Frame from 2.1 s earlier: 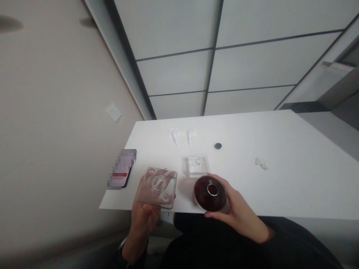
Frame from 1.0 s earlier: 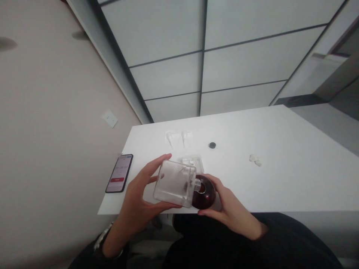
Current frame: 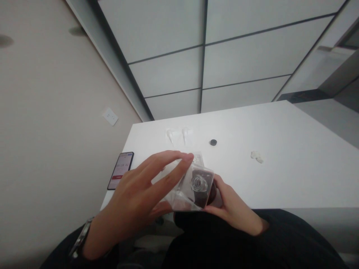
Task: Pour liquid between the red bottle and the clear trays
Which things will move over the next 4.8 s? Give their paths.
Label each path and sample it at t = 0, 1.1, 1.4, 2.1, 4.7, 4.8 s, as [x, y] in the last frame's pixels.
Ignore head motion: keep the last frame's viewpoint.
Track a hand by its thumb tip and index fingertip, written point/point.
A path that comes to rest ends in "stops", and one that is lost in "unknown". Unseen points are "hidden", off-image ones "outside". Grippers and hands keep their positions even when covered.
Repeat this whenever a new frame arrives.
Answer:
clear square glass bottle: [190, 187] [202, 184] [202, 184] [207, 184] [217, 182] [216, 183]
left hand: [186, 201]/[197, 156] [192, 193]/[222, 158] [188, 187]/[221, 156] [194, 187]/[228, 159] [200, 188]/[242, 159] [198, 188]/[239, 159]

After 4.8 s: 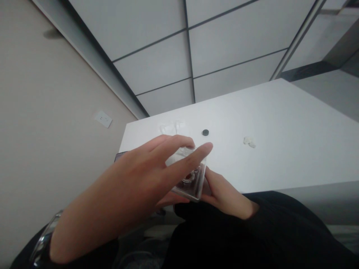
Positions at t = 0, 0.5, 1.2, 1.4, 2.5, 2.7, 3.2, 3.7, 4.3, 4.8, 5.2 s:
clear square glass bottle: [188, 176] [158, 177] [160, 158] [163, 157] hidden hidden hidden [161, 156] stops
clear square glass bottle: hidden [185, 157] [185, 157] [185, 157] [185, 157] [185, 157] [186, 156] [173, 197] [171, 191] [161, 188] [157, 184]
dark red round bottle: hidden [192, 182] [202, 186] [203, 184] [208, 180] [210, 177] [217, 170] [209, 172] [199, 176] [192, 179] [191, 180]
left hand: [178, 182]/[209, 150] [166, 196]/[164, 153] [160, 167]/[155, 151] [165, 167]/[159, 151] [193, 171]/[177, 136] [193, 169]/[179, 135] [195, 171]/[181, 143] [180, 218]/[169, 182] [175, 202]/[163, 177] [164, 203]/[149, 171] [162, 198]/[149, 166]
right hand: [189, 196]/[185, 166] [188, 200]/[186, 167] [199, 199]/[195, 169] [199, 198]/[195, 169] [201, 194]/[213, 162] [203, 191]/[215, 160] [210, 181]/[225, 153] unknown

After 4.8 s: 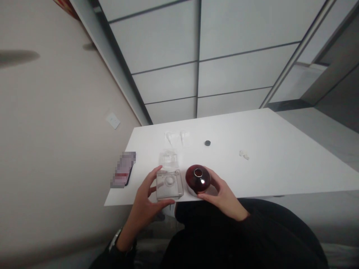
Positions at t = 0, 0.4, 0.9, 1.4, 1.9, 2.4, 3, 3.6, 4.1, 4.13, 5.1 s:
clear square glass bottle: [169, 185] [169, 179] [171, 176] [171, 173] [172, 173] [172, 173] [172, 172] [172, 170] stops
left hand: [172, 197]/[160, 168] [173, 190]/[165, 161] [175, 189]/[172, 162] [178, 188]/[179, 160] [178, 188]/[181, 159] [179, 189]/[182, 160] [179, 188]/[184, 160] [179, 187]/[184, 158] [178, 186]/[184, 158] stops

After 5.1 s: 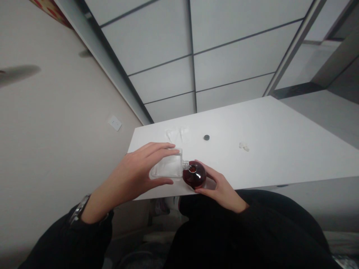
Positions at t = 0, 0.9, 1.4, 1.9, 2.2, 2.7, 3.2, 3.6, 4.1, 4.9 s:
clear square glass bottle: [167, 164] [170, 164] [171, 165] [173, 165] [173, 165] [175, 165] [176, 164] [177, 164] [179, 163] [181, 163]
left hand: [173, 179]/[178, 153] [174, 179]/[181, 154] [173, 178]/[183, 156] [174, 177]/[184, 160] [174, 178]/[183, 161] [175, 179]/[186, 162] [177, 179]/[190, 161] [178, 178]/[191, 160] [179, 177]/[193, 161] [183, 176]/[195, 160]

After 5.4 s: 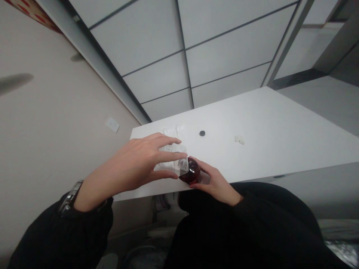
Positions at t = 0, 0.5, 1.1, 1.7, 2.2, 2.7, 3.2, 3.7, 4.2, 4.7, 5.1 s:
clear square glass bottle: [173, 159] [175, 158] [180, 160] [183, 161] [185, 161] [187, 162] [188, 164] [189, 165] [191, 165] [192, 165] [189, 164]
left hand: [175, 172]/[187, 158] [177, 172]/[188, 158] [181, 172]/[189, 159] [183, 171]/[190, 161] [184, 171]/[190, 161] [184, 170]/[189, 162] [185, 170]/[189, 163] [186, 170]/[188, 163] [188, 169]/[191, 163] [190, 168]/[194, 162] [185, 171]/[188, 163]

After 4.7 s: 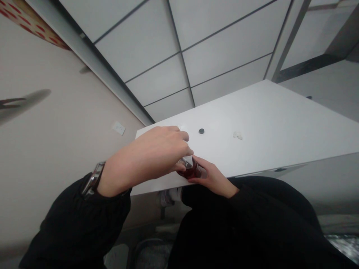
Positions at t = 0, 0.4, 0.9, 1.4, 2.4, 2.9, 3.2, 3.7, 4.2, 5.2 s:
clear square glass bottle: [186, 161] [184, 159] [163, 161] [168, 186] [165, 144] [178, 148] stops
dark red round bottle: [189, 170] [188, 169] [188, 167] [189, 164] [188, 163] [188, 163] [188, 163] [188, 163] [188, 163] [200, 155]
small black round cap: [201, 131] [201, 131] [201, 131] [201, 131] [201, 131] [201, 131] [201, 131] [201, 131] [201, 133] outside
left hand: [184, 163]/[188, 158] [180, 166]/[183, 158] [166, 169]/[169, 149] [166, 194]/[159, 174] [164, 156]/[155, 140] [177, 156]/[171, 136] [178, 157]/[172, 135] [179, 157]/[174, 136] [178, 156]/[168, 132] [206, 164]/[194, 150]
right hand: [187, 180]/[185, 154] [188, 181]/[185, 154] [188, 181]/[187, 156] [192, 172]/[195, 156] unknown

